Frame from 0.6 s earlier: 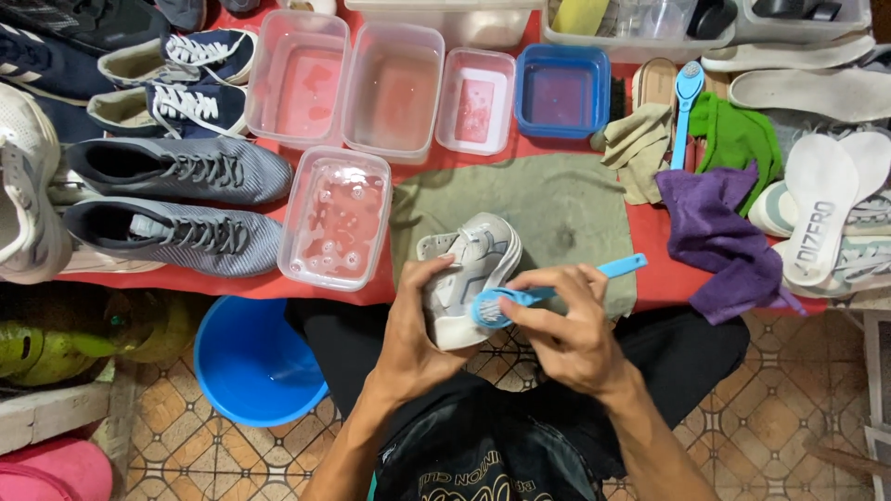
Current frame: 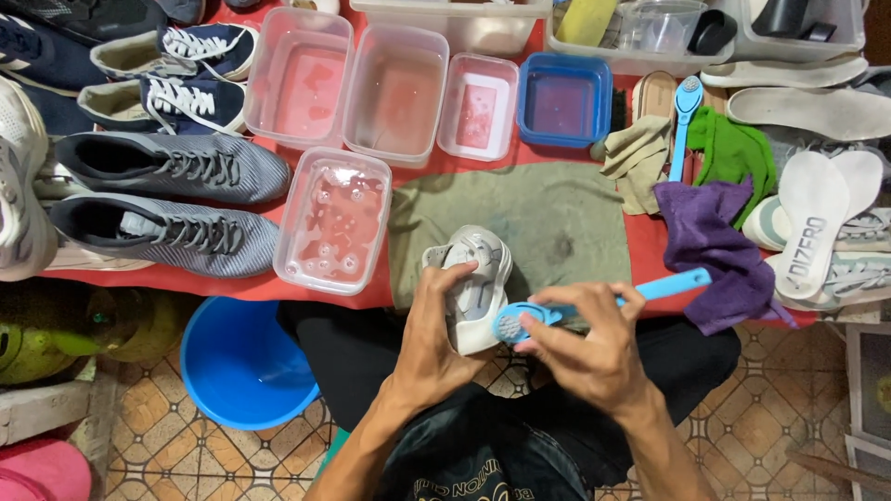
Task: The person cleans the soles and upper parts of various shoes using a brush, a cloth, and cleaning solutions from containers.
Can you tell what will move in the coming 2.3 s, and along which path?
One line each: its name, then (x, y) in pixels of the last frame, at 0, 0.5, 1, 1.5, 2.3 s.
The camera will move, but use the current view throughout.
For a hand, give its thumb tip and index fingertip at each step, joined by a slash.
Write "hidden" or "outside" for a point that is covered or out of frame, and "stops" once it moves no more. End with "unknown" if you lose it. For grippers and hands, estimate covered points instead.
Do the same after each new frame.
white and grey sneaker: (473, 285) (441, 294) (412, 310) (431, 306) (486, 284)
light blue scrub brush: (601, 302) (530, 217) (463, 84) (474, 87) (596, 268)
left hand: (498, 336)/(472, 267) (459, 342)/(418, 287) (442, 383)/(396, 315) (418, 344)/(422, 296) (490, 297)/(494, 271)
right hand: (518, 342)/(517, 323) (509, 200)/(502, 202) (417, 102)/(420, 111) (425, 93)/(406, 78) (540, 322)/(516, 300)

